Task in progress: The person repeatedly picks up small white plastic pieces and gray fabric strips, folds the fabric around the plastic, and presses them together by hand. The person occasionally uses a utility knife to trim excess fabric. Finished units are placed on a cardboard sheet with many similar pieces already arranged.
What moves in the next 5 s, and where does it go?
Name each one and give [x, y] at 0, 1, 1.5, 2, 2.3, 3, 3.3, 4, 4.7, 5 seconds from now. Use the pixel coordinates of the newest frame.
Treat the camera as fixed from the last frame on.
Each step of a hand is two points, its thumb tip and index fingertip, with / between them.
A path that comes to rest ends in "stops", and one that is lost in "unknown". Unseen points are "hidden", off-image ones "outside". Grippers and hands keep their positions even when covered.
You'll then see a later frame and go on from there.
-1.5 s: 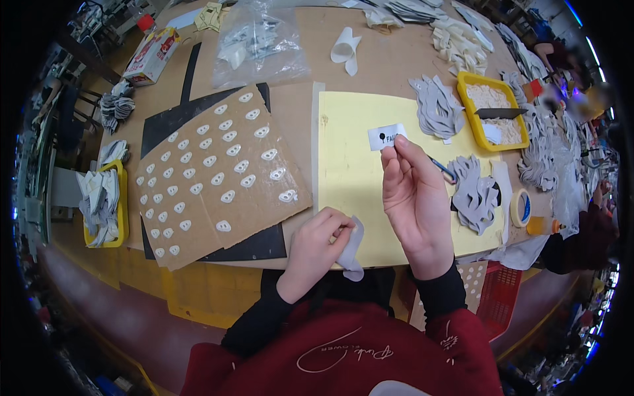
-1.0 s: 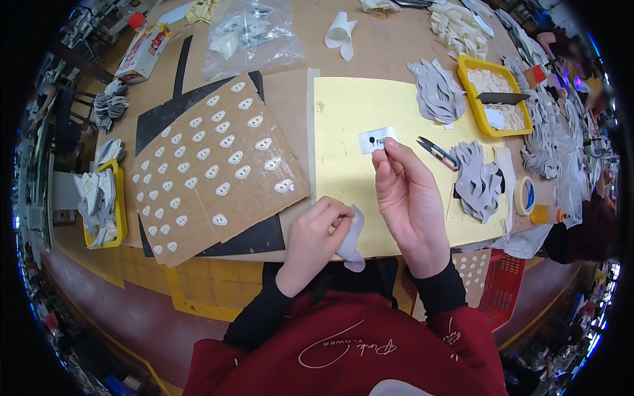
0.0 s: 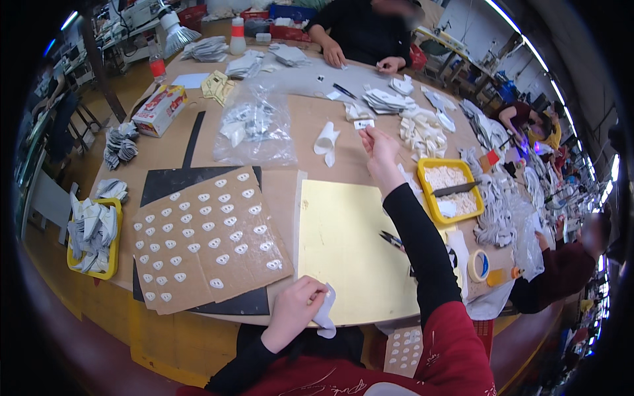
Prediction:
white printed brand label: [364, 125] [319, 107] hidden hidden hidden hidden hidden hidden hidden hidden
left hand: [322, 296]/[322, 292] [324, 296]/[323, 293] [321, 292]/[321, 285] [318, 295]/[318, 274] [320, 295]/[319, 275] [326, 294]/[319, 270] [325, 296]/[318, 271] [326, 300]/[318, 266] stops
right hand: [369, 127]/[367, 127] [372, 155]/[363, 155] [340, 294]/[340, 283] [334, 292]/[336, 288] [337, 293]/[338, 291] stops

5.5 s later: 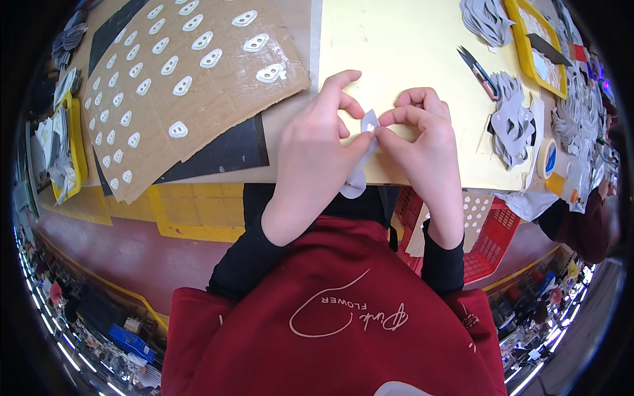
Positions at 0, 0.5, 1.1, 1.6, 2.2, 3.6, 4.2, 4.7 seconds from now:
gray U-shaped fabric piece: [364, 157] [365, 155] [356, 156] [355, 156] [357, 155] [360, 155] [385, 167] [385, 177]
small white plastic eyelet piece: [369, 128] [372, 127] [369, 129] [367, 130] [367, 125] [367, 135] [395, 152] [393, 162]
left hand: [363, 138]/[357, 79] [364, 137]/[358, 78] [358, 130]/[348, 72] [355, 122]/[344, 68] [354, 122]/[343, 71] [358, 125]/[364, 115] [382, 145]/[383, 130] [382, 166]/[381, 168]
right hand: [383, 131]/[386, 125] [387, 133]/[389, 124] [384, 129]/[387, 124] [383, 127]/[384, 124] [376, 120]/[384, 117] [381, 136]/[385, 125] [405, 152]/[397, 156] [404, 162]/[397, 163]

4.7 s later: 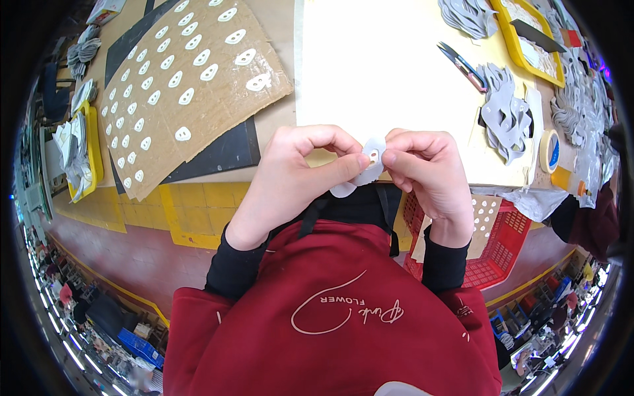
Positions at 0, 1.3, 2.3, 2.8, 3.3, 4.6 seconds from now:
small white plastic eyelet piece: [373, 156] [377, 146] [377, 151] [375, 141] [378, 153] [380, 157]
left hand: [362, 160]/[363, 163] [367, 152]/[364, 153] [367, 155]/[363, 158] [361, 144]/[365, 144] [368, 143]/[362, 157] [368, 159]/[365, 167]

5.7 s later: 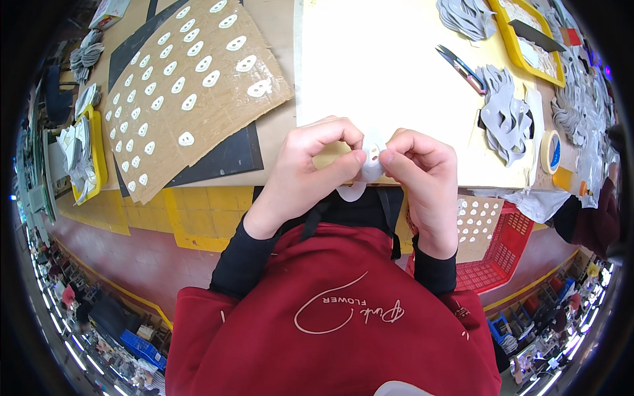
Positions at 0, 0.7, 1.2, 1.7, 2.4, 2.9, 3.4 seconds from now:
gray U-shaped fabric piece: [369, 168] [367, 174] [365, 165] [385, 153] [370, 114] outside hidden
small white plastic eyelet piece: [374, 153] [370, 162] [369, 153] [392, 135] hidden hidden hidden
left hand: [360, 157]/[356, 155] [359, 160]/[352, 164] [356, 148]/[348, 157] [381, 157]/[381, 149] [357, 90]/[377, 111] [345, 109]/[352, 107] [349, 119]/[353, 118]
right hand: [383, 155]/[379, 157] [376, 163]/[376, 167] [376, 159]/[372, 161] [405, 136]/[395, 146] [384, 129]/[380, 98] outside [482, 38]/[482, 24]

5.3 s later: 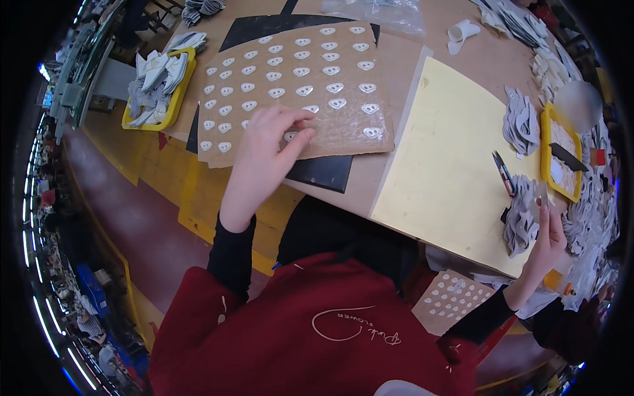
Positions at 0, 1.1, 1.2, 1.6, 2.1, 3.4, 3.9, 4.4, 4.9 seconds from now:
gray U-shaped fabric piece: [525, 203] [440, 212] [439, 212] [435, 212] [434, 212] [434, 210] [435, 209] [442, 209] [449, 207]
small white plastic eyelet piece: [225, 147] [225, 147] [225, 147] [225, 147] [225, 147] [224, 149] [213, 144] [199, 140] [434, 183]
left hand: [307, 133]/[306, 118] [237, 156]/[221, 141] [236, 156]/[220, 142] [236, 156]/[220, 144] [235, 156]/[220, 146] [226, 150]/[221, 147] [216, 144]/[216, 144] [195, 144]/[195, 138] [433, 189]/[432, 173]
right hand: [542, 212]/[541, 203] [474, 206]/[473, 191] [474, 207]/[474, 193] [458, 208]/[457, 193] [453, 211]/[453, 197] [441, 215]/[439, 198] [441, 216]/[439, 200] [441, 218]/[442, 202] [453, 208]/[457, 197]

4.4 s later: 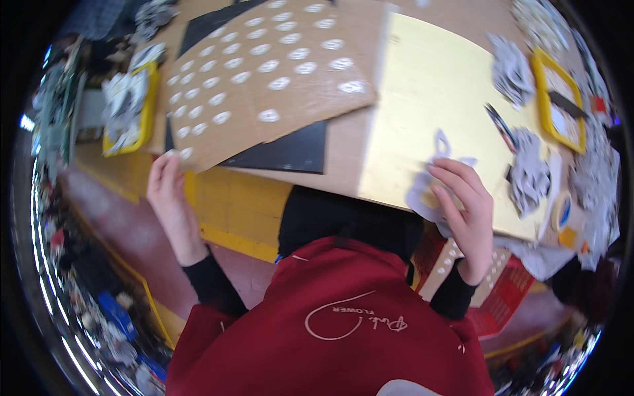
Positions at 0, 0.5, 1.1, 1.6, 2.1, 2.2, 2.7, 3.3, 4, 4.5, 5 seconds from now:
gray U-shaped fabric piece: [436, 181] [443, 178] [441, 171] [441, 171] [441, 171] [441, 171] [432, 177] [414, 166] stops
small white plastic eyelet piece: [172, 153] [418, 153] [407, 146] [414, 152] stops
left hand: [171, 159]/[170, 152] [422, 159]/[420, 141] [396, 163]/[401, 149] [407, 171]/[406, 155] [398, 148]/[400, 141] [394, 146]/[398, 137] [420, 178]/[422, 164] [402, 165]/[397, 161] [399, 158]/[388, 156] [398, 156]/[387, 154] [398, 153]/[397, 148]
right hand: [438, 190]/[437, 172] [449, 177]/[452, 164] [413, 148]/[419, 146] [448, 146]/[455, 138] [492, 174]/[502, 169] [460, 165]/[471, 156] [433, 169]/[437, 151] [425, 158]/[424, 146] [425, 153]/[427, 156] stops

